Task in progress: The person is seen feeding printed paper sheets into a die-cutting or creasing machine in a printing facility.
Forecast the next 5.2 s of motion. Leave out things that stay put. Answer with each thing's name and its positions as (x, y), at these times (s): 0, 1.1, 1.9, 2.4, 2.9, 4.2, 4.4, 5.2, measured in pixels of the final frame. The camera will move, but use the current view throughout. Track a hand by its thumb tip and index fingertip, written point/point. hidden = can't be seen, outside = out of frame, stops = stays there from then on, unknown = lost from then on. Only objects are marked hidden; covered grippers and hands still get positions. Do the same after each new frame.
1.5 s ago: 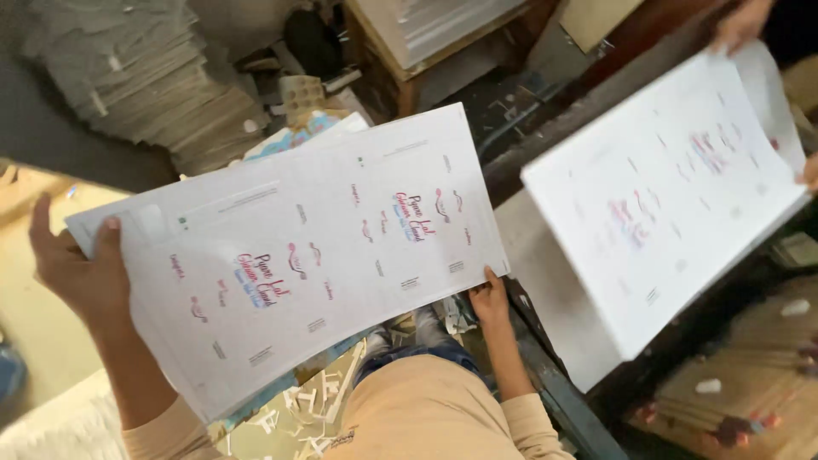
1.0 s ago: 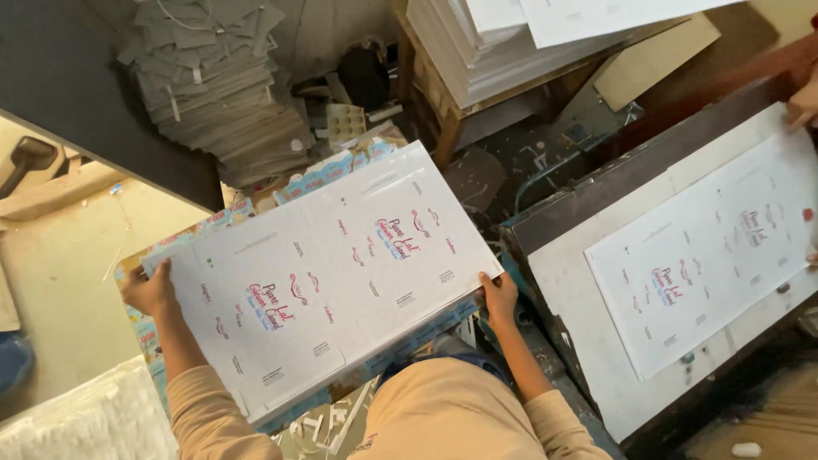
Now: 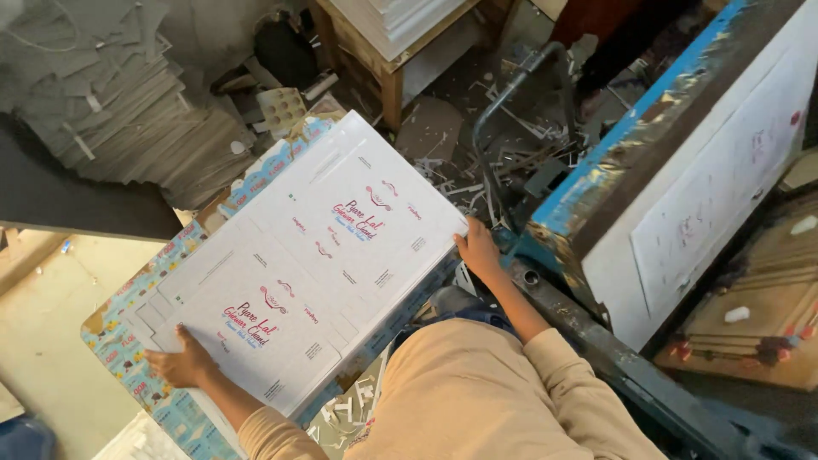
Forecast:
printed white paper sheet: (302, 275) (409, 265) (409, 265) hidden hidden hidden hidden hidden
printed white paper sheet: (718, 192) hidden (679, 149) (326, 260) (269, 270) (318, 245) (316, 240) (325, 244)
left hand: (180, 324)/(140, 352) (595, 369)/(618, 335) (534, 180)/(529, 179) (128, 321)/(121, 311) (129, 339)/(117, 344) (328, 112)/(319, 125) (315, 131)/(300, 157) (471, 276)/(501, 254)
right hand: (454, 236)/(468, 216) (501, 311)/(508, 295) (572, 293)/(555, 288) (490, 234)/(489, 229) (450, 226)/(454, 220) (487, 254)/(452, 260) (460, 259)/(420, 257) (487, 271)/(469, 273)

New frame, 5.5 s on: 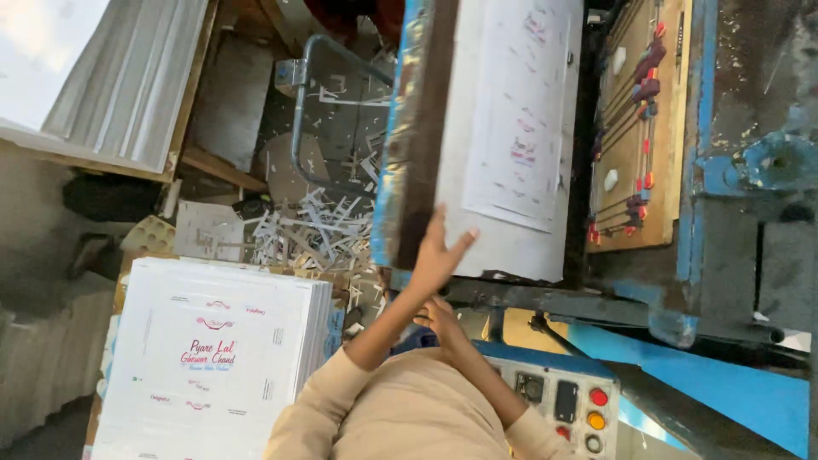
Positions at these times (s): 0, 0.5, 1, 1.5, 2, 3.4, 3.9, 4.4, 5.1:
printed white paper sheet: (521, 96) (386, 146) outside outside (199, 440) (190, 417) (216, 388) (216, 388) hidden
printed white paper sheet: hidden hidden hidden (272, 52) (272, 52) (272, 52) (272, 52) (491, 54) outside
left hand: (471, 237)/(445, 211) (272, 248)/(264, 250) outside outside outside unknown
right hand: (434, 292)/(413, 295) (461, 282)/(439, 289) (352, 270)/(351, 267) (284, 322)/(275, 290) (287, 291)/(291, 278) (263, 286)/(268, 270) (342, 319)/(339, 285) (486, 286)/(478, 278) (333, 286)/(333, 273)

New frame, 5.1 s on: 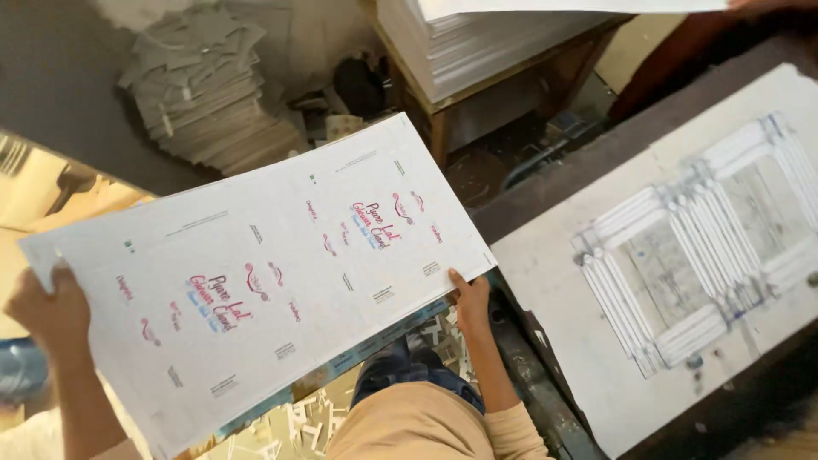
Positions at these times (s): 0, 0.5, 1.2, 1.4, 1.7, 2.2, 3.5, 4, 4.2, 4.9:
printed white paper sheet: (281, 268) (250, 268) (255, 271) (249, 284) (256, 283) (266, 297) (329, 314) hidden hidden hidden
printed white paper sheet: hidden (609, 94) (609, 94) (609, 94) hidden hidden (669, 243) (305, 307) (278, 310) (282, 301)
left hand: (62, 278)/(58, 275) (96, 276)/(84, 272) (133, 315)/(108, 326) (142, 361)/(133, 372) (148, 385)/(154, 398) (191, 374)/(174, 374) (532, 240)/(521, 241) (112, 312)/(106, 310) (106, 325)/(101, 325) (140, 308)/(118, 304)
right hand: (451, 271)/(457, 264) (420, 267)/(423, 265) (419, 275)/(436, 283) (421, 263)/(441, 249) (418, 281)/(429, 253) (439, 293)/(444, 268) (573, 395)/(559, 383) (483, 304)/(483, 295) (452, 288)/(458, 280) (435, 282)/(445, 270)

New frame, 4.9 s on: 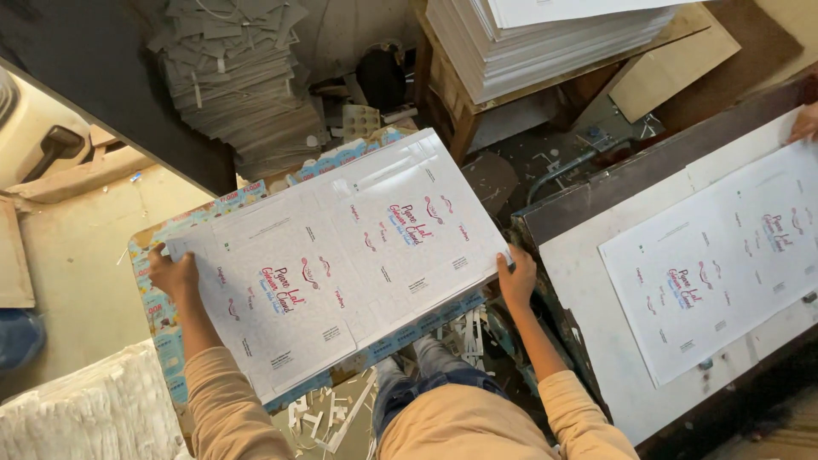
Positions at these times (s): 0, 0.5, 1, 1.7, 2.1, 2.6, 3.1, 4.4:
printed white paper sheet: (343, 258) (340, 235) (345, 245) (345, 250) (342, 236) (342, 236) hidden hidden
printed white paper sheet: (729, 258) (729, 258) (729, 258) (729, 258) (729, 258) (762, 260) (381, 246) (346, 225)
left hand: (189, 252)/(166, 244) (209, 324)/(192, 316) (218, 337)/(197, 332) (224, 335)/(205, 349) (518, 307)/(523, 290) (639, 235)/(632, 224) (220, 179)/(214, 191) (245, 387)/(255, 388)
right hand: (500, 253)/(510, 243) (504, 237)/(507, 234) (504, 244)/(511, 236) (504, 251)/(506, 248) (500, 266)/(509, 252) (590, 392)/(571, 383) (519, 272)/(514, 264) (461, 288)/(441, 305)

